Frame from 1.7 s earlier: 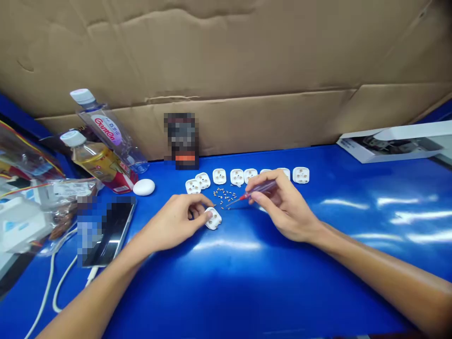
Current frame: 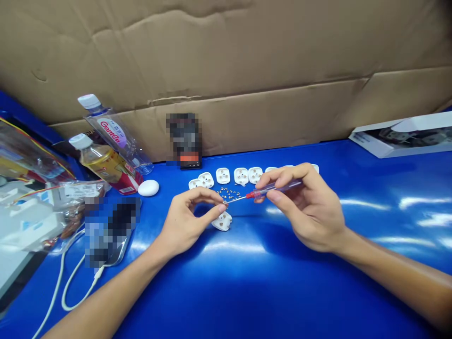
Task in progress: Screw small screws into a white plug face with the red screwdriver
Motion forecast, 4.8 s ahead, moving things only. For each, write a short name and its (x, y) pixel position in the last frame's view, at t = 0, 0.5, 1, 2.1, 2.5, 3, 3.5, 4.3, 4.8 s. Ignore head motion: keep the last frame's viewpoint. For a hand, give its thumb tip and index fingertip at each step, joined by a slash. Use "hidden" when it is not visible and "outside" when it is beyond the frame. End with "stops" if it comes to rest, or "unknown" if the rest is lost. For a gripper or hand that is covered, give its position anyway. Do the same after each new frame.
red screwdriver: (263, 191) (263, 191) (263, 202) (262, 210) stops
small metal screw: (225, 203) (226, 203) (227, 209) (229, 218) stops
left hand: (228, 206)/(222, 203) (226, 206)/(226, 205) (230, 214)/(231, 208) (228, 235)/(234, 215) (228, 232)/(234, 209) stops
right hand: (267, 192)/(276, 191) (269, 192)/(275, 188) (257, 209)/(264, 197) (254, 219)/(257, 209) (254, 218)/(257, 210) (254, 218)/(257, 211) stops

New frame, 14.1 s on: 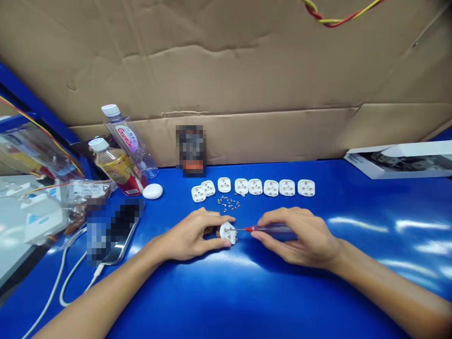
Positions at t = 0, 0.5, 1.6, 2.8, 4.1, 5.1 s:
red screwdriver: (262, 229) (261, 227) (261, 225) (260, 229) (261, 207) (255, 210)
left hand: (233, 247)/(238, 222) (233, 245)/(238, 222) (234, 249)/(240, 229) (235, 249)/(235, 240) (231, 260)/(232, 232) (222, 216)/(218, 204)
right hand: (255, 228)/(255, 228) (257, 233)/(251, 226) (253, 238)/(254, 232) (253, 235)/(255, 239) (257, 210)/(258, 211) (256, 215)/(253, 213)

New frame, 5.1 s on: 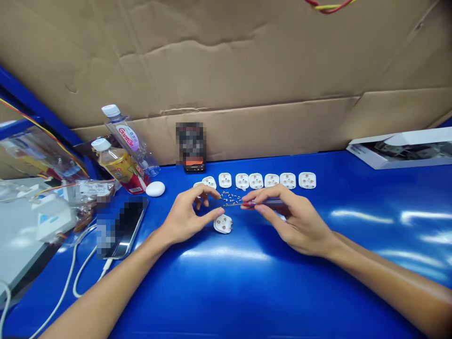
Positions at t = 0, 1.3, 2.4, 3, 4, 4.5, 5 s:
red screwdriver: (255, 202) (258, 210) (257, 206) (259, 218) stops
small metal screw: (225, 206) (227, 212) (225, 208) (230, 223) stops
left hand: (223, 210)/(219, 199) (225, 214)/(228, 212) (229, 223)/(230, 195) (229, 236)/(235, 216) stops
right hand: (256, 207)/(253, 206) (260, 214)/(258, 212) (257, 210)/(254, 206) (255, 221)/(252, 218) (253, 223)/(251, 221) stops

